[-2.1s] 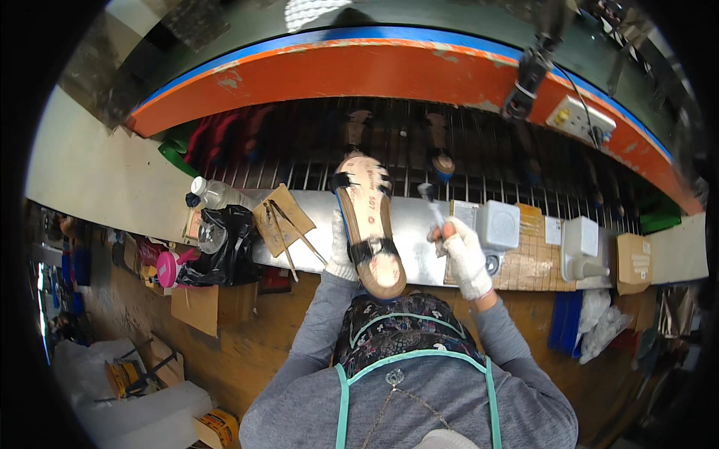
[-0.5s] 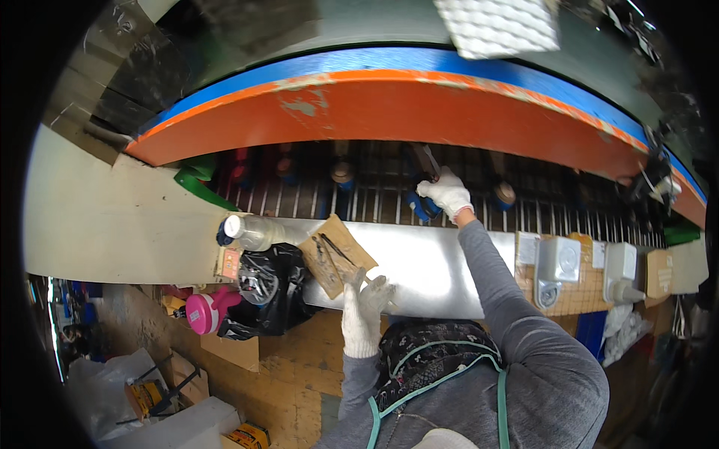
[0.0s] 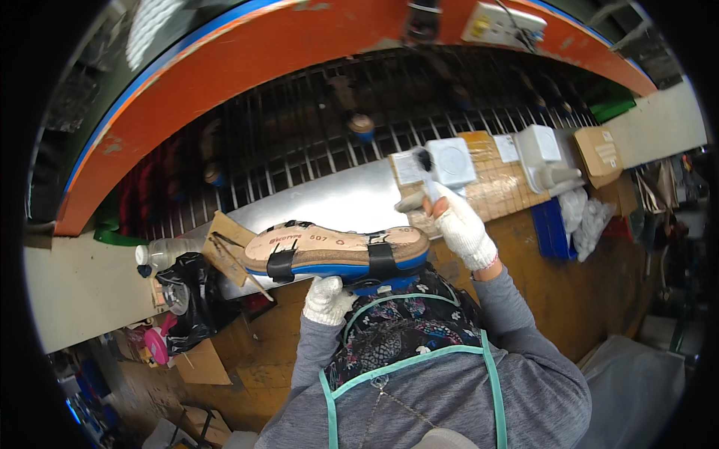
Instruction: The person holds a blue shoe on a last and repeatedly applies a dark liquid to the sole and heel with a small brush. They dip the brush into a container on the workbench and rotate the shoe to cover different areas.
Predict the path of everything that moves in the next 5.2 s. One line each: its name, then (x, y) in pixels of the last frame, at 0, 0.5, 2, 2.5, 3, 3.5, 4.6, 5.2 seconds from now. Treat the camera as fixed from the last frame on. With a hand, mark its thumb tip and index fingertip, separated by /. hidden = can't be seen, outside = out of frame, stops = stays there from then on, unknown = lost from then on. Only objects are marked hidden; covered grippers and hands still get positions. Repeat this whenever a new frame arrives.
sandal on blue last: (337, 256) (297, 273) (420, 269) (403, 279) (408, 276) (417, 265) (381, 244) (362, 233)
small white brush: (429, 180) (460, 205) (435, 188) (428, 165) (430, 192) (448, 209) (410, 196) (412, 220)
left hand: (329, 278)/(340, 241) (304, 331)/(236, 249) (401, 253)/(407, 255) (387, 262)/(395, 266) (386, 258)/(393, 258) (389, 244)/(398, 245) (365, 238)/(376, 235) (336, 221)/(343, 215)
right hand: (424, 208)/(410, 201) (471, 219)/(473, 217) (459, 211)/(458, 204) (456, 180)/(464, 167) (466, 197)/(474, 189) (491, 195)/(494, 186) (452, 198)/(459, 191) (441, 220)/(437, 209)

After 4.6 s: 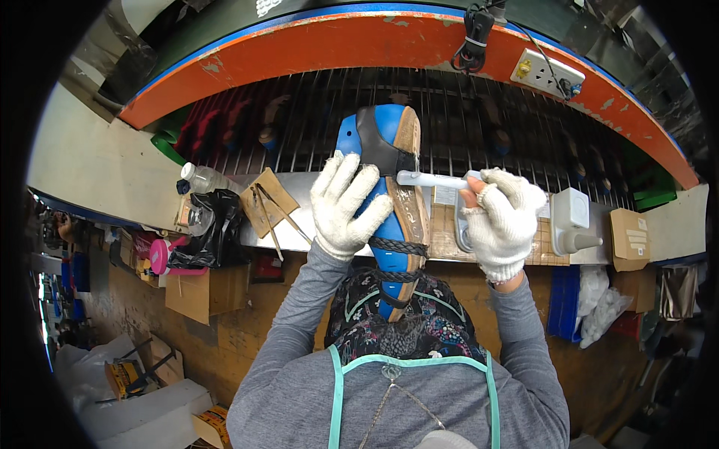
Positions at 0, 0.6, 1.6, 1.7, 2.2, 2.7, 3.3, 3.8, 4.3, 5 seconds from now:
sandal on blue last: (391, 204) (376, 184) (381, 189) (380, 191) (370, 190) (372, 194) (386, 190) (414, 187) (438, 187) (444, 231)
small white brush: (429, 181) (426, 207) (442, 244) (440, 239) (427, 202) (435, 237) (441, 212) (457, 199) (464, 175) (478, 222)
left hand: (382, 208)/(390, 204) (364, 183)/(370, 173) (377, 188)/(370, 169) (377, 191)/(371, 171) (366, 190)/(360, 172) (366, 188)/(354, 159) (375, 184)/(368, 155) (413, 194)/(398, 158) (443, 244)/(440, 188) (445, 281)/(452, 238)
right hand: (464, 196)/(470, 188) (451, 215)/(450, 206) (456, 268)/(454, 262) (453, 263)/(454, 256) (448, 228)/(453, 223) (447, 255)/(445, 253) (459, 235)/(459, 228) (471, 215)/(473, 206) (480, 193)/(482, 181) (492, 229)/(493, 218)

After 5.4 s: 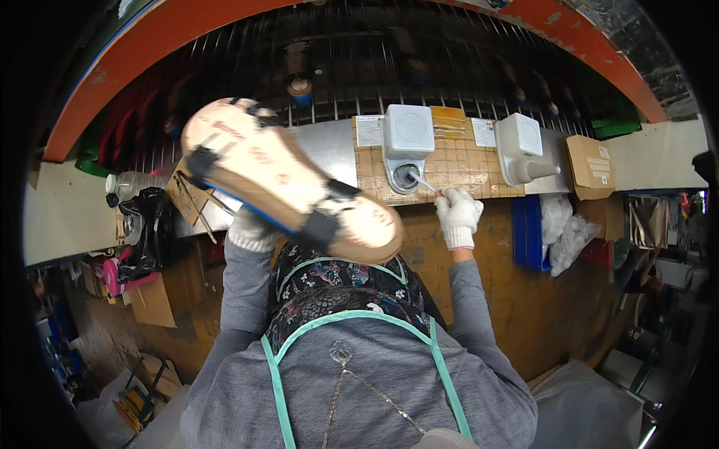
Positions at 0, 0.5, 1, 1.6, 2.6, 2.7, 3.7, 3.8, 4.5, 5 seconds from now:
sandal on blue last: (286, 185) (260, 195) (306, 186) (267, 184) (260, 173) (264, 169) (261, 166) (250, 172) (221, 187) (240, 198)
small white brush: (422, 182) (421, 188) (368, 152) (302, 106) (338, 144) (344, 155) (360, 183) (362, 191) (313, 176) (322, 171)
left hand: (255, 184)/(277, 141) (209, 186)/(269, 155) (283, 177)/(316, 145) (280, 187)/(284, 148) (254, 148)/(291, 124) (255, 141)/(291, 118) (247, 144)/(271, 129) (240, 150)/(259, 136) (225, 156)/(242, 147) (257, 147)/(288, 130)
right hand: (436, 195)/(442, 198) (432, 193)/(430, 196) (400, 171)/(403, 158) (340, 118)/(341, 106) (375, 152)/(373, 135) (381, 162)/(382, 146) (382, 189)/(382, 181) (387, 196)/(387, 186) (343, 175)/(341, 164) (343, 170)/(335, 157)

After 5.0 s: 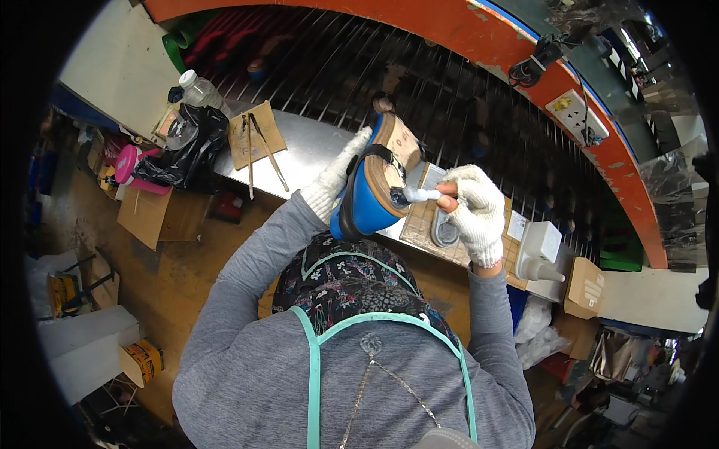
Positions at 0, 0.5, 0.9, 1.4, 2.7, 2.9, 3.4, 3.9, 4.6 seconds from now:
sandal on blue last: (377, 180) (411, 246) (424, 253) (407, 174) (326, 71) (325, 65) (303, 60) stops
sandal on blue last: (385, 95) (385, 95) (385, 95) (385, 95) (385, 95) (385, 95) (373, 81) (388, 104) (424, 133)
small white brush: (420, 195) (428, 207) (440, 220) (412, 239) (391, 105) (364, 85) (375, 97) (391, 114) (451, 244)
left hand: (381, 146)/(401, 147) (424, 223)/(430, 202) (428, 242)/(422, 219) (365, 142)/(399, 155) (267, 116)/(286, 120) (241, 137)/(262, 140) (229, 139)/(248, 143) (323, 142)/(336, 151) (307, 161)/(319, 119)
right hand: (436, 204)/(437, 192) (446, 207)/(445, 192) (459, 219)/(459, 202) (436, 244)/(443, 237) (358, 104)/(365, 105) (334, 78)/(350, 76) (352, 97)/(371, 84) (378, 140)/(390, 138) (455, 262)/(458, 262)

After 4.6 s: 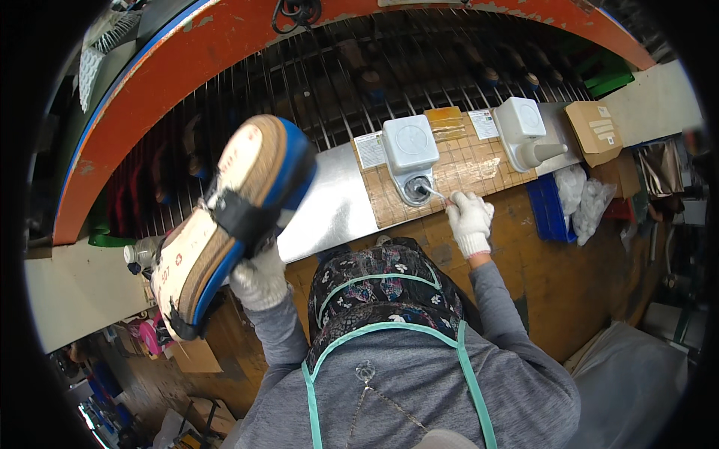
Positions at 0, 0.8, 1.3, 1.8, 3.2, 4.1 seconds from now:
sandal on blue last: (234, 224) (333, 236) (331, 221) (321, 232) (297, 229) (262, 229)
small white brush: (433, 192) (433, 195) (372, 197) (346, 115) (328, 167) (341, 199)
left hand: (228, 270)/(218, 216) (331, 217)/(308, 198) (328, 214)/(312, 210) (321, 232)/(305, 236) (294, 222)/(288, 220) (262, 210)/(251, 207)
right hand: (448, 206)/(452, 204) (442, 205)/(446, 203) (402, 212)/(397, 202) (382, 142)/(383, 126) (387, 173)/(384, 160) (379, 199)/(375, 184)

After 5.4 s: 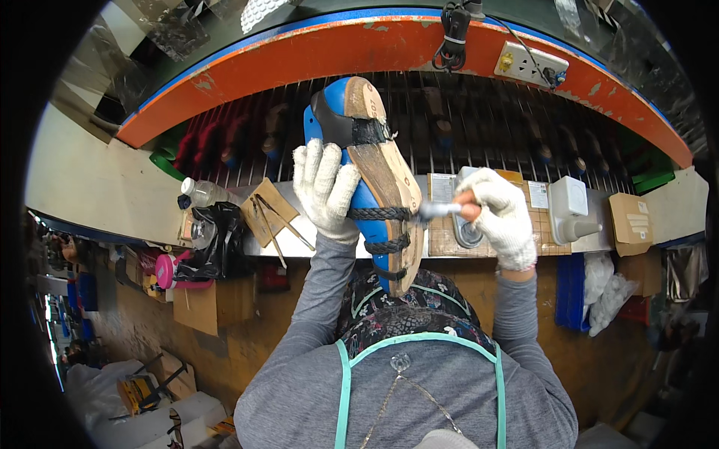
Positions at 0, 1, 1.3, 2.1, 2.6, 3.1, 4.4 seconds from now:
sandal on blue last: (371, 182) (361, 204) (360, 195) (372, 195) (372, 195) (383, 194) (430, 230)
small white brush: (439, 210) (431, 214) (428, 219) (433, 221) (441, 234) (439, 209) (471, 215)
left hand: (364, 180)/(358, 167) (361, 202)/(354, 188) (359, 191)/(348, 174) (363, 189)/(355, 166) (359, 193)/(350, 166) (366, 193)/(358, 165) (434, 278)/(440, 238)
right hand: (457, 208)/(456, 200) (452, 241)/(456, 234) (448, 238)/(449, 232) (451, 241)/(456, 239) (457, 249)/(457, 249) (453, 227)/(454, 220) (488, 218)/(485, 209)

